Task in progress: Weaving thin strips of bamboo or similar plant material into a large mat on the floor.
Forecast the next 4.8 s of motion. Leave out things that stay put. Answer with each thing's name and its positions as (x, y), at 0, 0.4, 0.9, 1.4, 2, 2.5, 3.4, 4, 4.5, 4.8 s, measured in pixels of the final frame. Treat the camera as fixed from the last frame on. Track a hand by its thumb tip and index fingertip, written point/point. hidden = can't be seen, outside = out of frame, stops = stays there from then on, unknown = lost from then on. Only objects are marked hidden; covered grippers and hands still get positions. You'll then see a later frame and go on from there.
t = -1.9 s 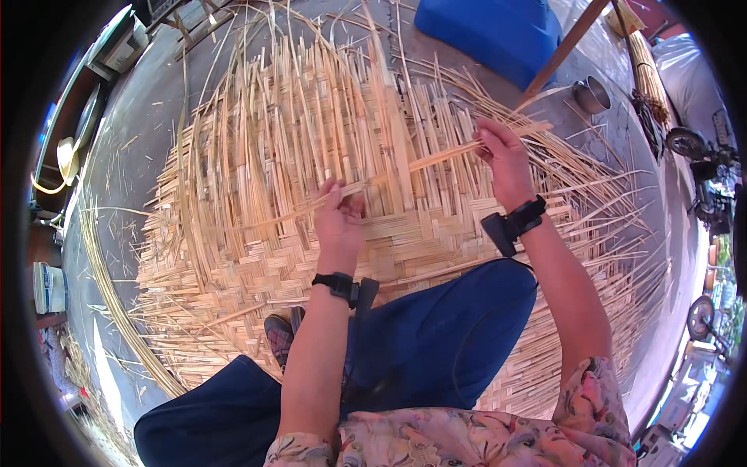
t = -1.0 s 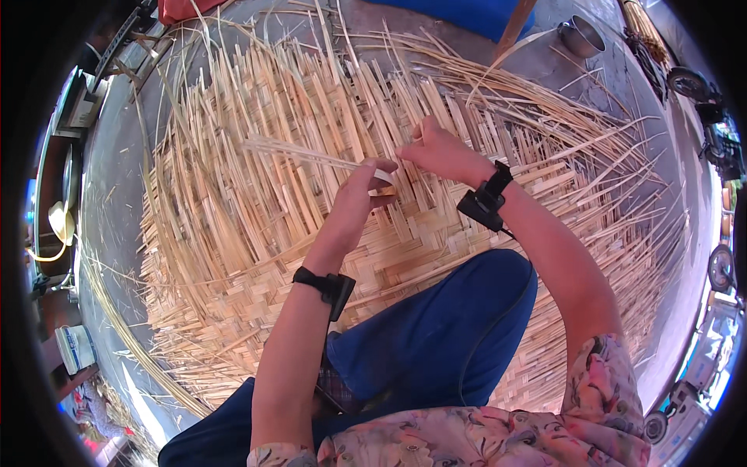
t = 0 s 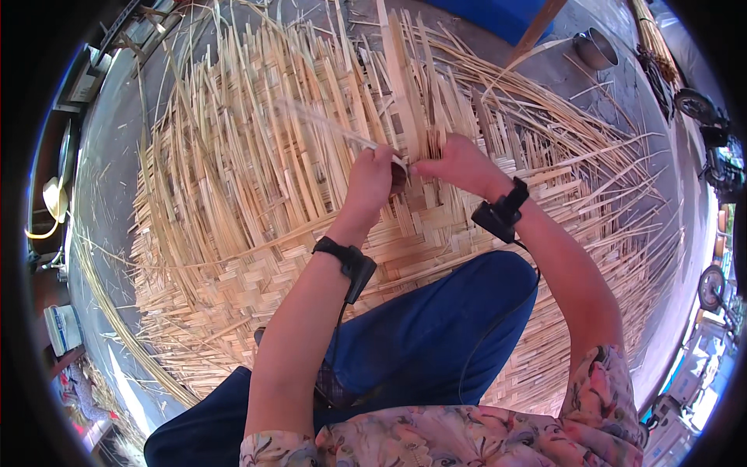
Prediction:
long thin bamboo strip: (309, 228) (294, 223) (319, 222) (329, 217) (278, 226) (282, 227) (293, 226) (274, 229) (281, 222) (270, 233)
left hand: (392, 151)/(400, 161) (381, 209)/(382, 172) (459, 174)/(454, 164) (453, 158)/(462, 163) (251, 242)/(259, 238) (293, 223)/(291, 218) (307, 222)/(303, 216) (309, 219)/(303, 215) (307, 213)/(306, 210) (304, 220)/(300, 218)
right hand: (410, 173)/(407, 155) (451, 176)/(458, 166) (502, 145)/(512, 161) (486, 160)/(487, 150) (509, 178)/(510, 175) (503, 162)/(500, 159) (447, 231)/(447, 191) (466, 220)/(457, 182) (471, 218)/(457, 182) (452, 183)/(452, 165)

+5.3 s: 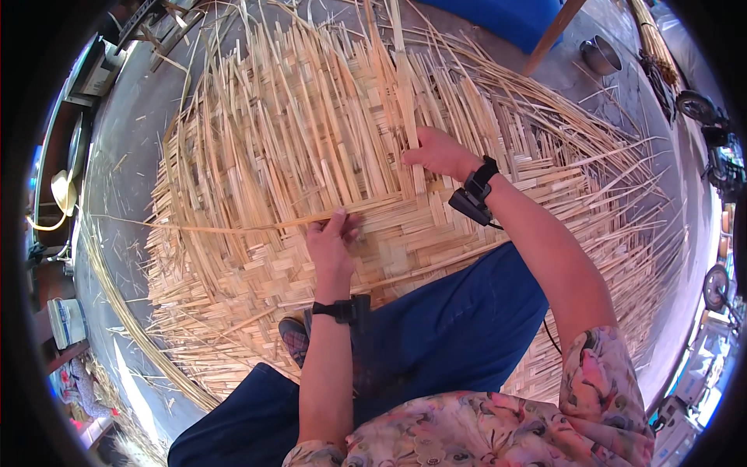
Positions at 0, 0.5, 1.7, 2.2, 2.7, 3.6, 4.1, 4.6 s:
long thin bamboo strip: (306, 219) (310, 229) (465, 207) (416, 76) (436, 51) (248, 257) (236, 255) (236, 255)
left hand: (339, 209)/(335, 209) (346, 215)/(340, 211) (302, 167)/(311, 168) (329, 184)/(324, 164) (304, 215)/(293, 203) (62, 336)/(55, 323) unknown
right hand: (399, 161)/(400, 152) (391, 171)/(402, 162) (359, 234)/(358, 223) (387, 181)/(389, 183) (354, 198)/(352, 196) (356, 224)/(351, 210) (415, 147)/(407, 140) (391, 168)/(390, 149)

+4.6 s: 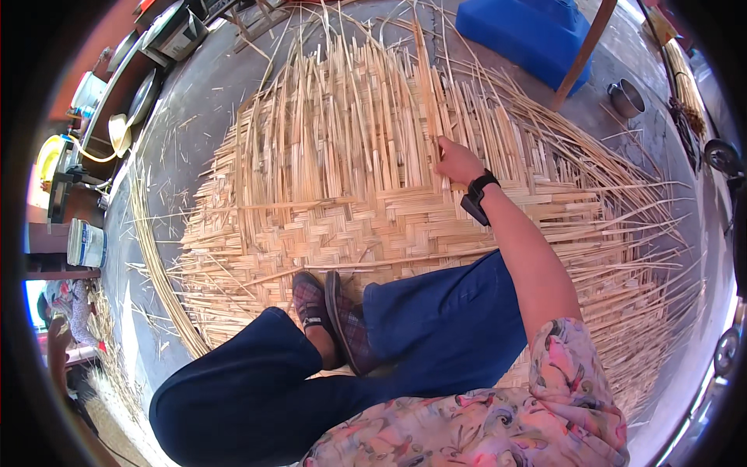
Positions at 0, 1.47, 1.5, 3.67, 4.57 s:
long thin bamboo strip: (286, 205) (378, 87) (373, 85) (333, 181) (212, 233)
right hand: (433, 171)/(435, 156) (357, 205)/(369, 207) (358, 205)/(370, 208) (371, 205)/(369, 199) (305, 187)/(305, 183)

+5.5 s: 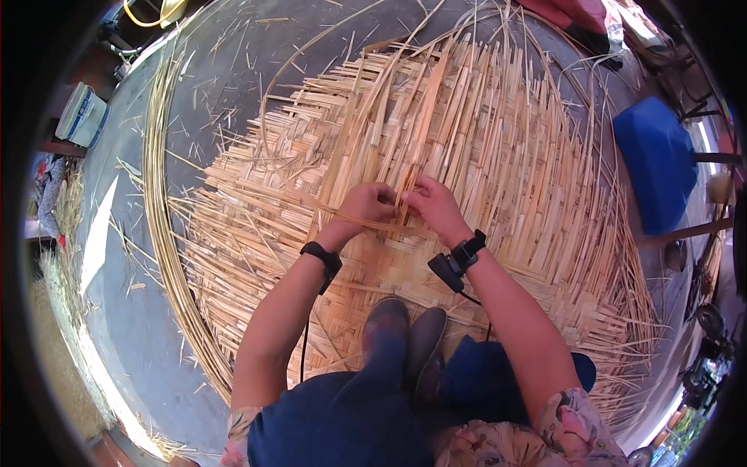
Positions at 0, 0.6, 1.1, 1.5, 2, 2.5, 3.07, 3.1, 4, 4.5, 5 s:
long thin bamboo strip: (298, 196) (310, 174) (504, 169) (459, 117) (381, 142) (391, 132) (406, 138) (401, 139) (271, 156) (213, 216) (234, 222)
left hand: (397, 213)/(392, 208) (404, 209)/(406, 205) (412, 211)/(415, 194) (379, 204)/(379, 187) (313, 179)/(317, 178) (344, 160)/(363, 174) (348, 171)/(365, 183) (349, 171)/(367, 184) (274, 159)/(277, 162) (116, 221)/(122, 221) (306, 217)/(308, 207)
right hand: (402, 196)/(403, 186) (420, 241)/(414, 232) (441, 215)/(440, 219) (423, 222)/(421, 213) (383, 231)/(381, 212) (390, 210)/(393, 212) (392, 207)/(396, 208) (390, 207)/(394, 206) (396, 254)/(384, 220) (416, 205)/(420, 183) (401, 209)/(409, 203)

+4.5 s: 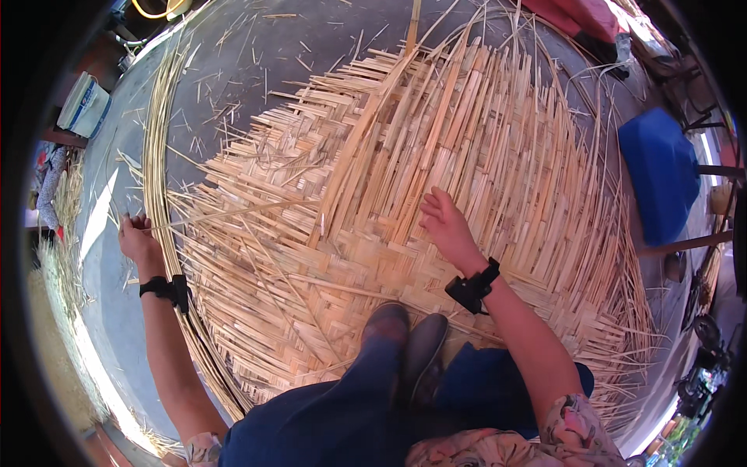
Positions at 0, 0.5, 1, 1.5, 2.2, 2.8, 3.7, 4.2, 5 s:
long thin bamboo strip: (222, 214) (243, 221) hidden hidden hidden hidden hidden hidden hidden
left hand: (124, 214)/(130, 215) (315, 219)/(319, 208) (386, 246)/(389, 236) (378, 249)/(386, 224) (397, 269)/(394, 225) (422, 182)/(418, 167) (391, 193)/(402, 201) (393, 201)/(401, 205) (395, 200)/(396, 192)
right hand: (425, 211)/(430, 189) (410, 214)/(418, 209) (403, 221)/(412, 216) (401, 219)/(412, 216) (448, 255)/(458, 229) (461, 314)/(459, 298) (493, 98)/(487, 81) (496, 99)/(485, 81) (515, 118)/(512, 98)

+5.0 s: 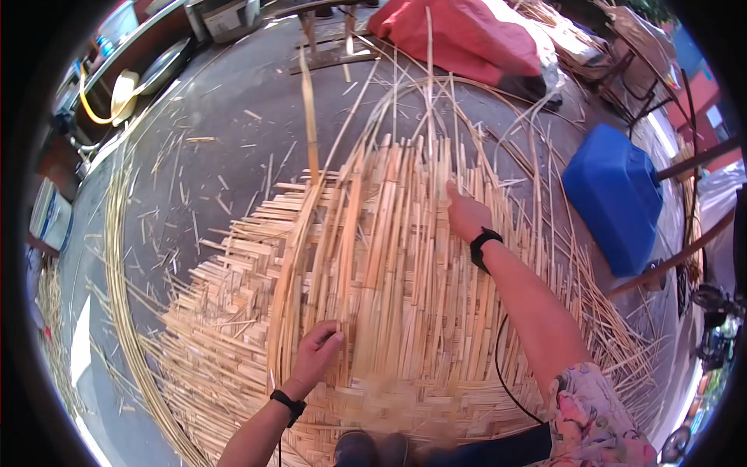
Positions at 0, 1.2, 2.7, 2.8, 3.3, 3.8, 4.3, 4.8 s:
left hand: (341, 339)/(342, 329) outside unknown
right hand: (458, 209)/(452, 185) outside outside outside outside unknown

